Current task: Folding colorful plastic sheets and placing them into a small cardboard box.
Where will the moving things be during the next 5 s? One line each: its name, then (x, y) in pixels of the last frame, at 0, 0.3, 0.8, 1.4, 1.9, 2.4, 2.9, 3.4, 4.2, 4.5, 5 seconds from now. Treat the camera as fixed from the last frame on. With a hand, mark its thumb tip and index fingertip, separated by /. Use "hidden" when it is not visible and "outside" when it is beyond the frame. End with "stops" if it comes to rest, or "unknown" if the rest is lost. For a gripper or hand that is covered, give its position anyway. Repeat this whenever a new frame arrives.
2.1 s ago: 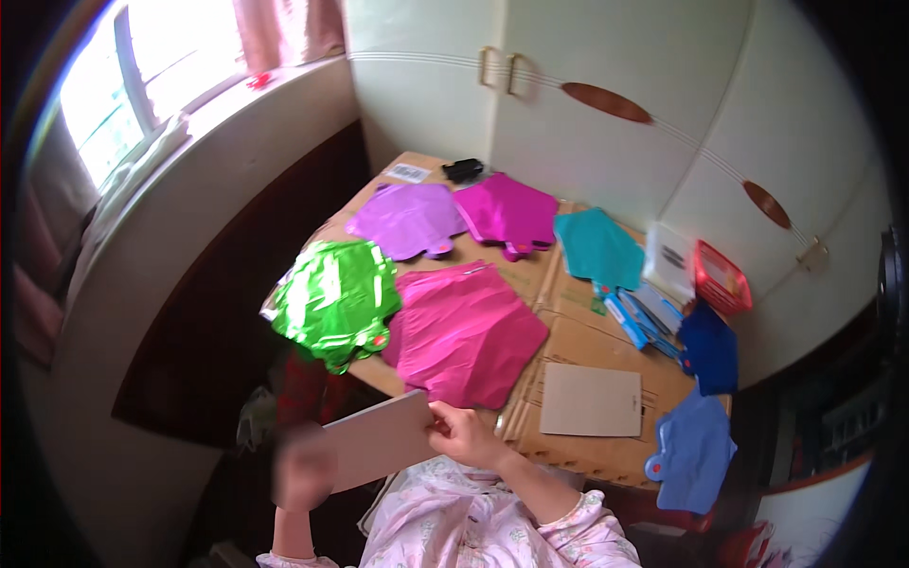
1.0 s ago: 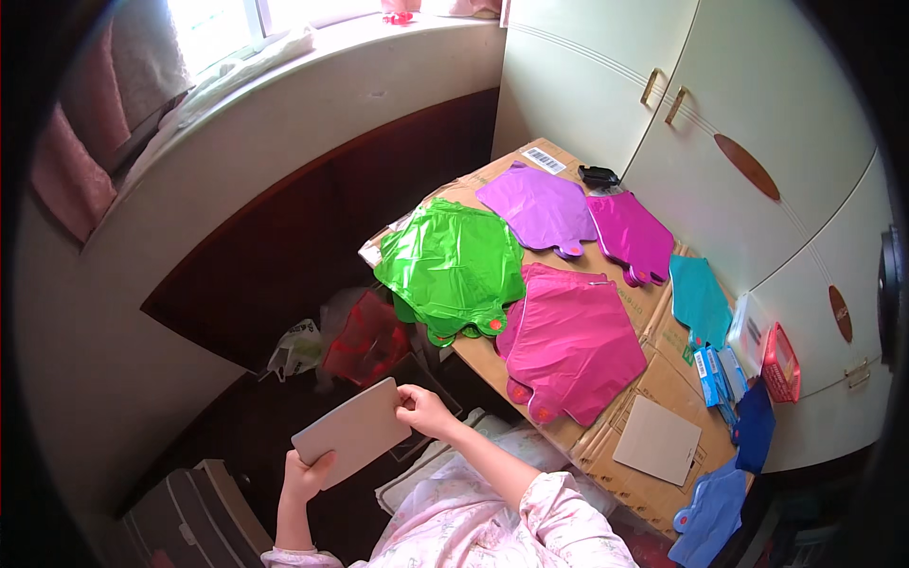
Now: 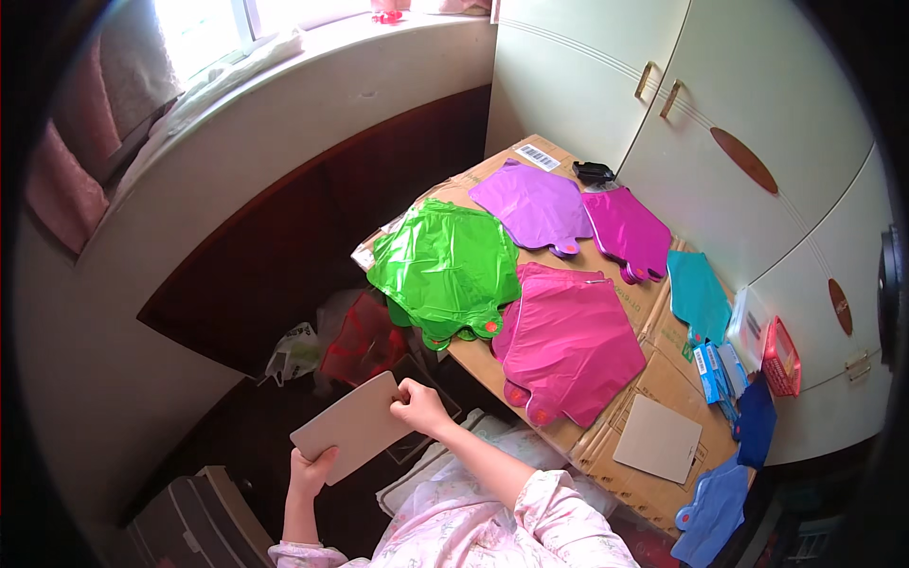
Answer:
stack of brown cardboard cards: (352, 427) (348, 423) (347, 422) (350, 421) (518, 451) (724, 500) (771, 457) (751, 443) (790, 443) stops
brown card with blue flap: hidden hidden hidden hidden hidden hidden hidden hidden (663, 439) (648, 447) (666, 468)
left hand: (334, 450)/(334, 441) (324, 445)/(323, 428) (325, 444)/(324, 427) (327, 442)/(326, 425) (418, 454)/(425, 439) (588, 482)/(605, 475) (642, 440)/(647, 435) (642, 429)/(642, 398) (635, 412)/(647, 405) (629, 403)/(646, 387) (664, 411)/(666, 415)
right hand: (395, 404)/(400, 398) (394, 399)/(382, 397) (396, 392)/(384, 389) (398, 389)/(395, 388) (511, 437)/(521, 417) (646, 500)/(659, 489) (690, 461)/(711, 449) (680, 450)/(694, 437) (672, 480)/(676, 465) (638, 488)/(661, 451) (656, 496)/(656, 486)

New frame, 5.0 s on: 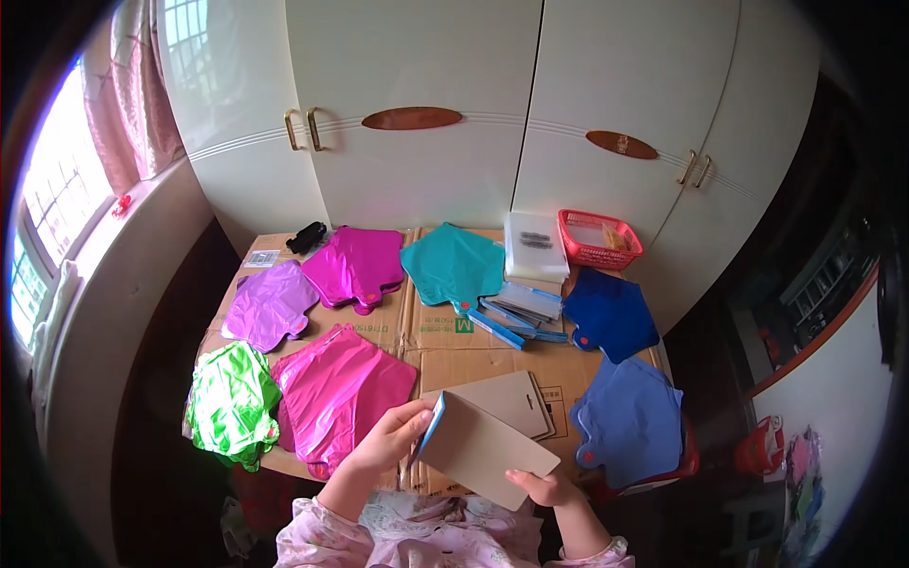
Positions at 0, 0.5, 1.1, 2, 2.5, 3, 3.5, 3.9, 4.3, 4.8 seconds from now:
brown card with blue flap: (486, 450) (489, 458) (494, 443) (415, 353) stops
brown card with blue flap: hidden hidden hidden (480, 414) (477, 417) (479, 414) (477, 429) (467, 432) (468, 443) (472, 451)
left hand: (428, 412)/(448, 407) (433, 426)/(433, 432) (432, 428)/(431, 425) (368, 340)/(356, 355) (429, 428)/(426, 408) (429, 428)/(425, 405) (428, 437)/(432, 423) (414, 426)/(416, 406) (428, 415)/(409, 377) (420, 417)/(420, 417)
right hand: (510, 472)/(501, 465) (513, 477)/(505, 474) (521, 459)/(511, 446) (513, 419)/(539, 392) (511, 418)/(537, 391) (518, 416)/(536, 390) (525, 433)/(522, 408) (510, 449)/(504, 433) (485, 474)/(481, 454) (501, 465)/(494, 452)

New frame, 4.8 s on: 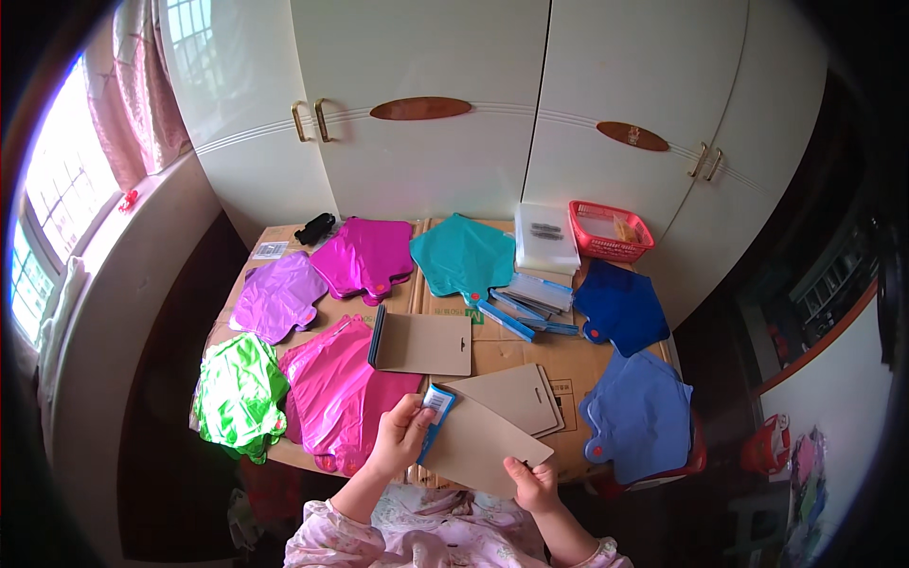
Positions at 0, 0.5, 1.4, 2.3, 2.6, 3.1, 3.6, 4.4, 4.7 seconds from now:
brown card with blue flap: (481, 444) (480, 445) (431, 340) (424, 343) stops
brown card with blue flap: hidden hidden (484, 412) (484, 412) (488, 409) (489, 408) (487, 427) (460, 442) (464, 449)
left hand: (430, 409)/(429, 409) (422, 400)/(419, 400) (376, 328)/(374, 332) (438, 437)/(432, 410) (438, 437)/(434, 412) (437, 438)/(434, 410) (438, 440)/(442, 426) (412, 403)/(415, 373) (414, 404)/(427, 407)
right hand: (510, 459)/(503, 445) (508, 457)/(500, 443) (462, 338)/(467, 315) (543, 406)/(550, 393) (549, 401)/(549, 393) (546, 402)/(548, 388) (528, 428)/(530, 412) (479, 479)/(475, 460) (496, 476)/(490, 462)

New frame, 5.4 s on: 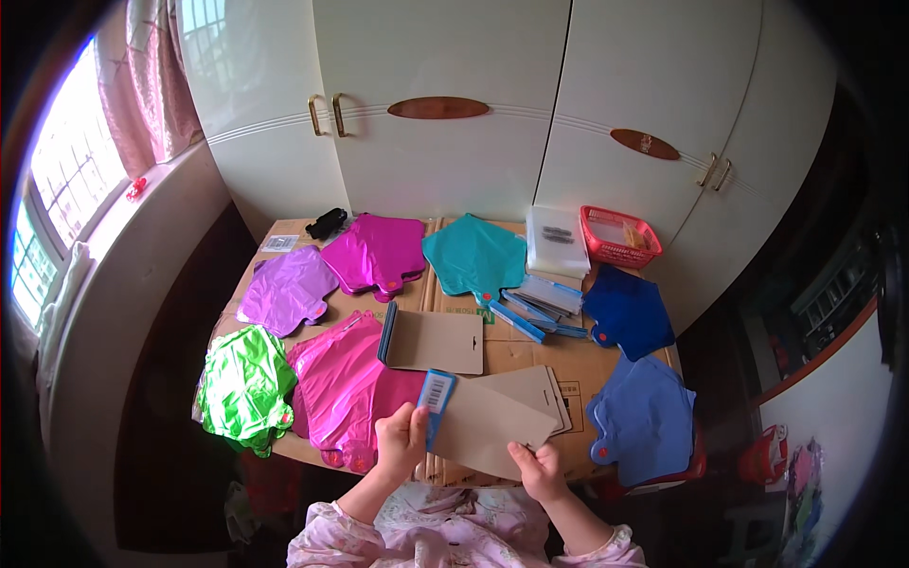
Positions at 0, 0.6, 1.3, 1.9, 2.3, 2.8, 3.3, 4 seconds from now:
brown card with blue flap: (487, 427) (437, 336) stops
brown card with blue flap: hidden (487, 413) (500, 409) (500, 418) (496, 423) (459, 452) (480, 455) (500, 467)
left hand: (422, 405)/(420, 426) (388, 381)/(377, 373) (441, 426)/(446, 410) (443, 432)/(430, 397) (442, 435)/(453, 425) (421, 412)/(427, 377) (428, 414)/(430, 412) (466, 464)/(443, 467)
right hand: (512, 444)/(505, 445) (472, 334)/(479, 322) (560, 391)/(558, 384) (550, 416)/(542, 394) (536, 430)/(532, 416) (483, 483)/(476, 461) (514, 470)/(508, 446) (502, 422)/(501, 426)

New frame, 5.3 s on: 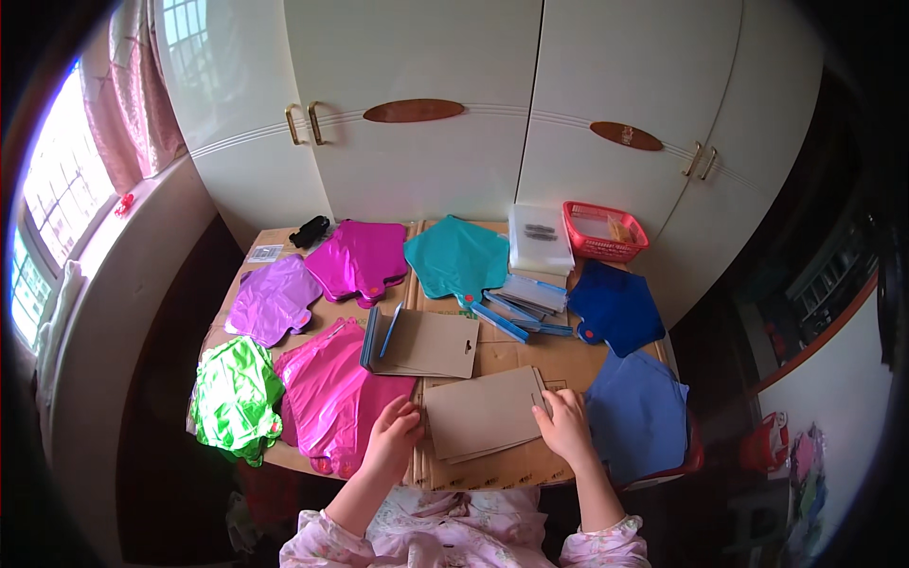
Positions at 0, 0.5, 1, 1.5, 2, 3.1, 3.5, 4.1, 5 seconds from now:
brown card with blue flap: (483, 412) (485, 412) (481, 424) (468, 444) (461, 452) (479, 482) (492, 435) (441, 349) (440, 344)
left hand: (411, 414)/(406, 396) (416, 422)/(420, 403) (426, 431)/(427, 422) (418, 435)/(425, 421) (407, 416)/(410, 389) (467, 481)/(432, 487) (451, 452)/(416, 463) (403, 348)/(385, 368) (441, 430)/(430, 413)
right hand: (537, 408)/(546, 393) (538, 404)/(542, 397) (534, 427)/(529, 413) (507, 467)/(503, 460) (476, 480)/(468, 467) (482, 463)/(490, 460) (507, 411)/(509, 397) (528, 418)/(535, 399) (543, 411)/(547, 396)

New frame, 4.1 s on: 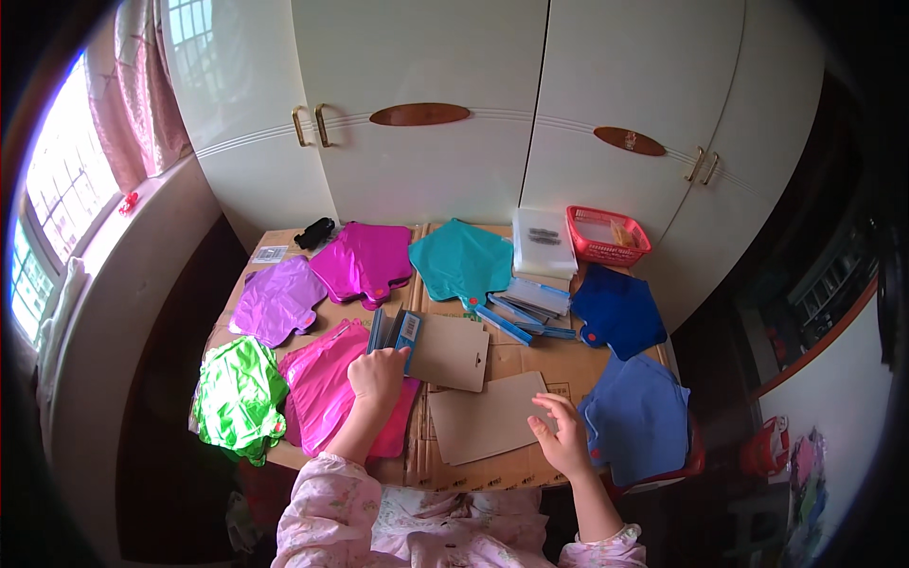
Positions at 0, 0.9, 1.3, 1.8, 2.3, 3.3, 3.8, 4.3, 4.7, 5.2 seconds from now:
brown card with blue flap: (487, 417) (491, 417) (484, 430) (468, 439) (458, 450) (454, 485) (465, 482) (460, 468) (460, 462) (461, 385)
left hand: (406, 350)/(389, 369) (444, 431)/(434, 415) (435, 436)/(421, 398) (414, 425)/(420, 404) (421, 416)/(416, 380) (477, 453)/(466, 451) (467, 461)/(445, 468) (446, 424)/(446, 438) (424, 412)/(430, 421) (404, 378)/(419, 380)
right hand: (530, 420)/(537, 401) (545, 413)/(549, 398) (541, 439)/(537, 419) (513, 451)/(502, 432) (491, 479)/(485, 458) (486, 445)/(490, 439) (502, 430)/(504, 431) (502, 403)/(504, 411) (515, 396)/(506, 395) (503, 377)/(500, 370)

